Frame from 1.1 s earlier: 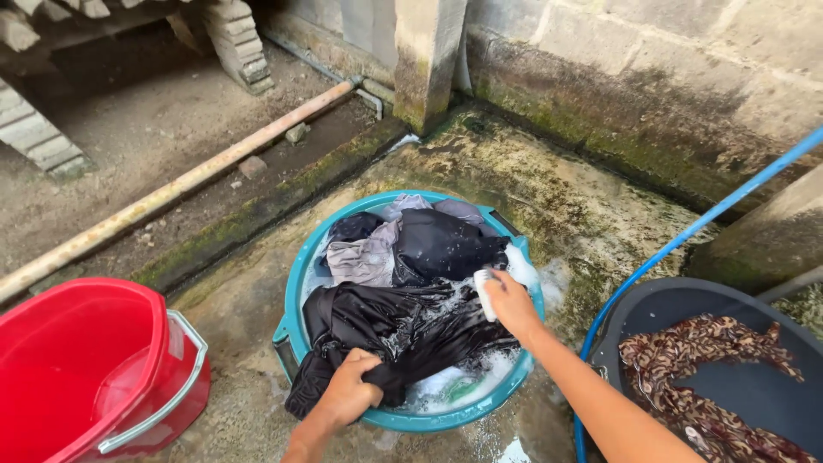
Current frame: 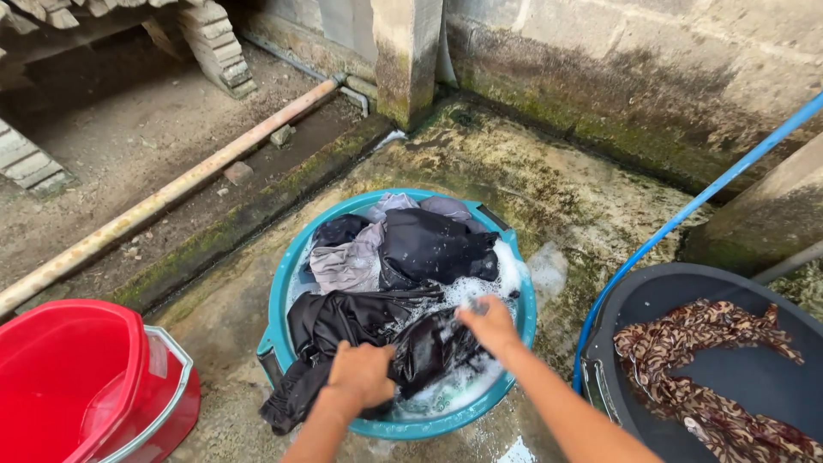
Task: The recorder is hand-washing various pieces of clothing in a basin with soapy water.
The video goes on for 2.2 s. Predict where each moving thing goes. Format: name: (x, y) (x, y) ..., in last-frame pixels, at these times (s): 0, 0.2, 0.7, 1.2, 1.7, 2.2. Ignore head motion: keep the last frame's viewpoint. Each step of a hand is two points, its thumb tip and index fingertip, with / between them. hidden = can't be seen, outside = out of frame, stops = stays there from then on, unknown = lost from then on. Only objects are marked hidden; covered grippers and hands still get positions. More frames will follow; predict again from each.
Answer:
white scrub brush: (477, 307) (468, 299) (471, 302) (453, 300) hidden hidden
left hand: (382, 386)/(385, 349) (360, 378)/(368, 374) (355, 405)/(362, 395) (363, 402)/(363, 388) stops
right hand: (456, 324)/(471, 309) (448, 306)/(462, 298) (460, 323)/(446, 304) (442, 319)/(437, 296) (419, 336)/(416, 332) (409, 366)/(387, 353)

